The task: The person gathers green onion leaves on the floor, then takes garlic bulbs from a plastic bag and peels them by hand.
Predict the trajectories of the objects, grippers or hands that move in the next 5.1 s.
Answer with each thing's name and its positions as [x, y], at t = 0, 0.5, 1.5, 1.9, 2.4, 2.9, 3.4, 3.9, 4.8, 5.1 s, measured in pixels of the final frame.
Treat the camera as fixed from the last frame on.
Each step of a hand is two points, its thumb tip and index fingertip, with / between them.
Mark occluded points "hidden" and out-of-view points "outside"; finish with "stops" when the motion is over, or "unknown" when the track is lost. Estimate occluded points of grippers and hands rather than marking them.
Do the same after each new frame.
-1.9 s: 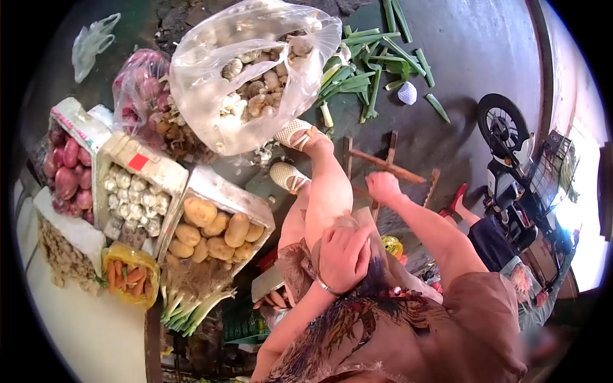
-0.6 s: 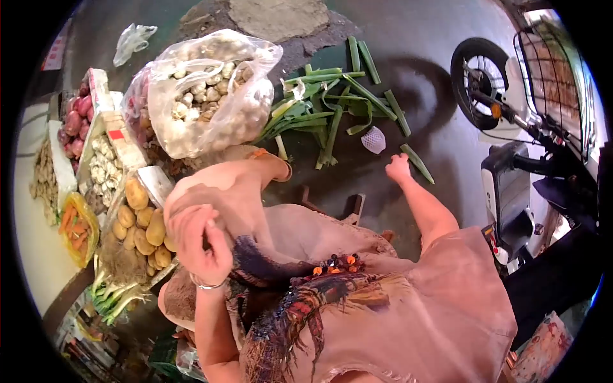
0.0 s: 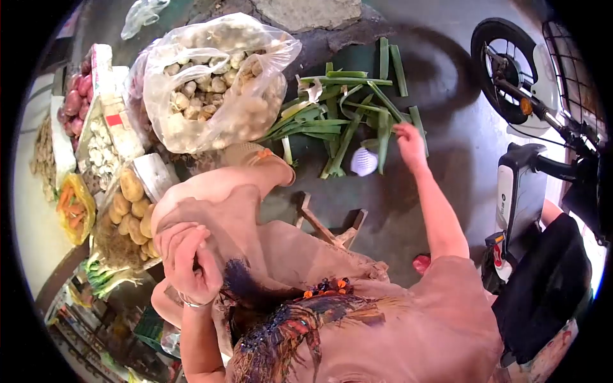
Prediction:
green onion leaves: [347, 111] [321, 125] [327, 147] [325, 174] [339, 180] [328, 177] stops
clear plastic bag of garlic: [216, 86] [216, 86] [216, 86] [216, 86] [216, 86] [216, 86] [216, 86] [190, 111] [125, 242] [141, 201]
left hand: [196, 241]/[201, 230] [200, 243]/[201, 227] [194, 244]/[190, 231] [186, 256]/[183, 248] [183, 271]/[180, 267] [187, 271]/[183, 265] [179, 282]/[171, 278] [172, 297]/[161, 295] [168, 282]/[158, 277] [170, 280]/[159, 276]
right hand: [401, 137]/[397, 126] [341, 123]/[356, 105] [299, 138]/[290, 122] [314, 163]/[310, 146] [340, 144]/[343, 124] [372, 142]/[392, 128] [226, 143]/[197, 118] [234, 145]/[241, 133] [278, 197]/[271, 193] [240, 141]/[239, 138]

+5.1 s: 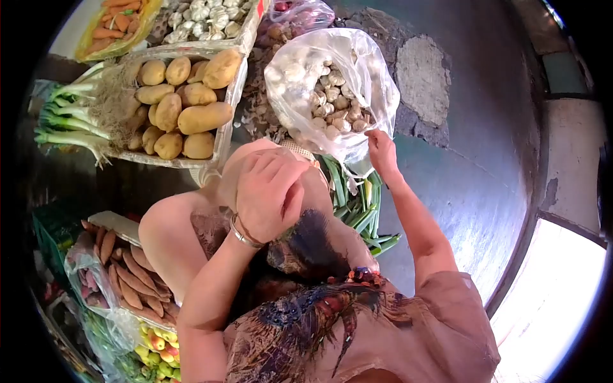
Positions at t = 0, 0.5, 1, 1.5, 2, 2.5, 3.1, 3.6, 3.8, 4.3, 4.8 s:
garlic bulb: hidden hidden hidden [389, 104] [185, 159] [228, 130] hidden hidden hidden hidden hidden
left hand: [296, 183]/[306, 166] [299, 177]/[307, 159] [309, 175]/[316, 158] [327, 199]/[342, 186] [198, 163]/[190, 131] [195, 132]/[213, 144] [191, 158]/[206, 161] [183, 147]/[200, 141] [253, 84]/[276, 72] [274, 85]/[284, 82] [288, 94]/[289, 88]
right hand: [371, 137]/[367, 134] [382, 138]/[390, 129] [374, 138]/[382, 134] [403, 89]/[380, 84] [221, 112]/[215, 120] [221, 118]/[218, 119] [211, 62]/[207, 57] [327, 141]/[322, 135] [330, 157]/[328, 153] [335, 124]/[349, 116] [324, 128]/[331, 109]

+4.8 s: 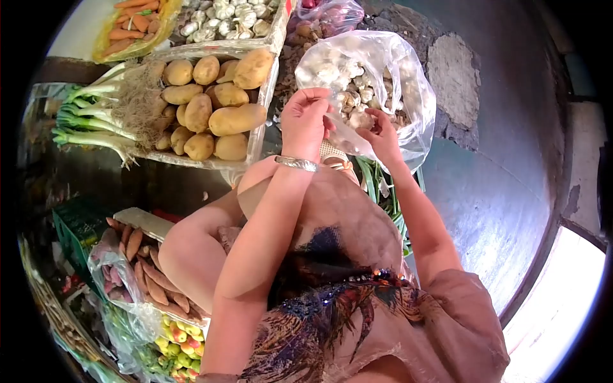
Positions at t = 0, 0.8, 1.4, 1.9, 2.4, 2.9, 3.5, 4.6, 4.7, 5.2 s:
garlic bulb: [361, 120] [357, 128] [354, 136] [359, 159] [353, 148] [355, 147] [349, 131] hidden hidden hidden
left hand: [328, 100]/[329, 93] [348, 140]/[351, 96] [341, 152]/[357, 103] [342, 164]/[368, 129] [341, 158]/[352, 115] [340, 159]/[361, 120] [332, 134]/[330, 121] [340, 143]/[334, 125] [342, 142]/[336, 120] [367, 152]/[368, 113]
right hand: [360, 132]/[367, 112] [363, 130]/[361, 114] [366, 134]/[363, 124] [373, 144]/[371, 147] [372, 134]/[360, 125] [373, 133]/[367, 127] [346, 134]/[344, 121] [370, 123]/[372, 112] [373, 122]/[370, 110] [380, 109]/[372, 105]

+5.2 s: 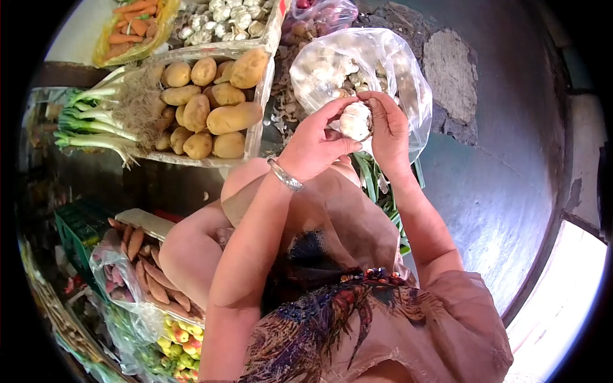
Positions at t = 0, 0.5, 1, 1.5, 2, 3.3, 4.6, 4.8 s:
garlic bulb: [355, 122] [349, 112] [345, 113] [352, 126] [357, 130] [356, 130] [321, 102] [266, 5]
left hand: [359, 143]/[359, 105] [349, 129]/[352, 92] [331, 130]/[349, 90] [363, 147]/[358, 98] [365, 149]/[361, 114] [362, 147]/[361, 111] [331, 111]/[313, 82] [316, 104]/[302, 82]
right hand: [371, 102]/[363, 97] [369, 146]/[363, 142] [356, 135]/[355, 137] [373, 114]/[362, 112] [373, 114]/[367, 118] [368, 122]/[361, 118] [334, 91]/[326, 92] [301, 10]/[288, 22]

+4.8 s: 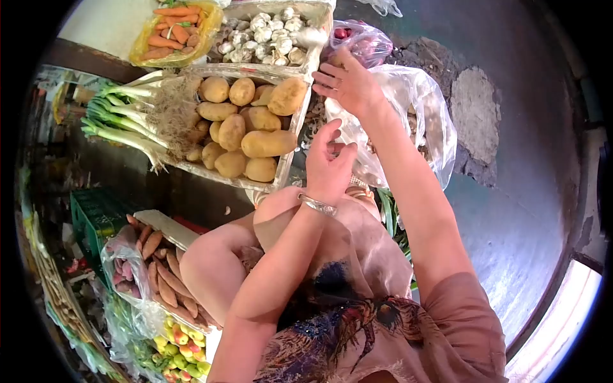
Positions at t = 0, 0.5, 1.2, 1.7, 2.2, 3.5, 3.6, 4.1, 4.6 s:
garlic bulb: hidden hidden [413, 158] [385, 146] [392, 146] [372, 145] [371, 145] [381, 164] [379, 169]
left hand: [352, 146]/[340, 122] [358, 143]/[349, 123] [368, 146]/[364, 128] [390, 163]/[385, 128] [388, 170]/[389, 125] [376, 163]/[361, 132] [376, 159]/[362, 128] [378, 163]/[381, 144] [390, 183]/[388, 151]
right hand: [345, 49]/[330, 57] [411, 148]/[414, 141] [410, 165]/[420, 146] [405, 163]/[410, 129] [398, 156]/[406, 125] [398, 164]/[402, 164] [405, 164]/[410, 164] [405, 168]/[407, 150] [405, 172]/[404, 165]

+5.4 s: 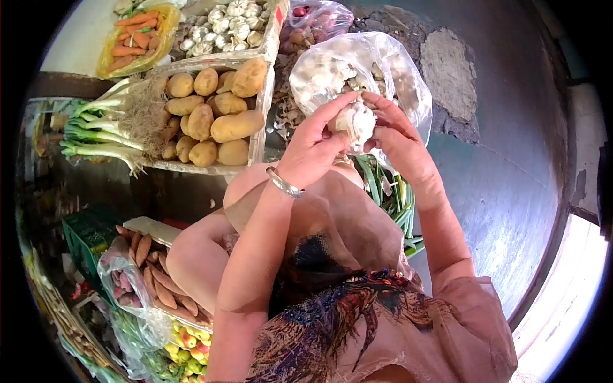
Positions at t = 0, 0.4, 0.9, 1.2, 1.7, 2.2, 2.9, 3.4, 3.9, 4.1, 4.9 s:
garlic bulb: [352, 124] [353, 128] [356, 120] [345, 121] [336, 120] [306, 105] [309, 131] [303, 137] [299, 134] [300, 135] [300, 147]
left hand: [354, 133]/[359, 95] [332, 114]/[349, 104] [317, 136]/[311, 86] [346, 136]/[344, 101] [342, 140]/[336, 101] [313, 131]/[297, 79] [341, 155]/[318, 86] [323, 152]/[311, 111] [318, 150]/[310, 103] [321, 152]/[315, 104] [290, 114]/[298, 99]
right hand: [377, 128]/[367, 99] [368, 135]/[362, 103] [362, 142]/[366, 101] [353, 140]/[353, 112] [377, 100]/[370, 103] [369, 321]/[331, 328] [317, 137]/[311, 113] [304, 123]/[301, 121] [314, 129]/[304, 123] [311, 132]/[307, 125] [310, 135]/[298, 123]

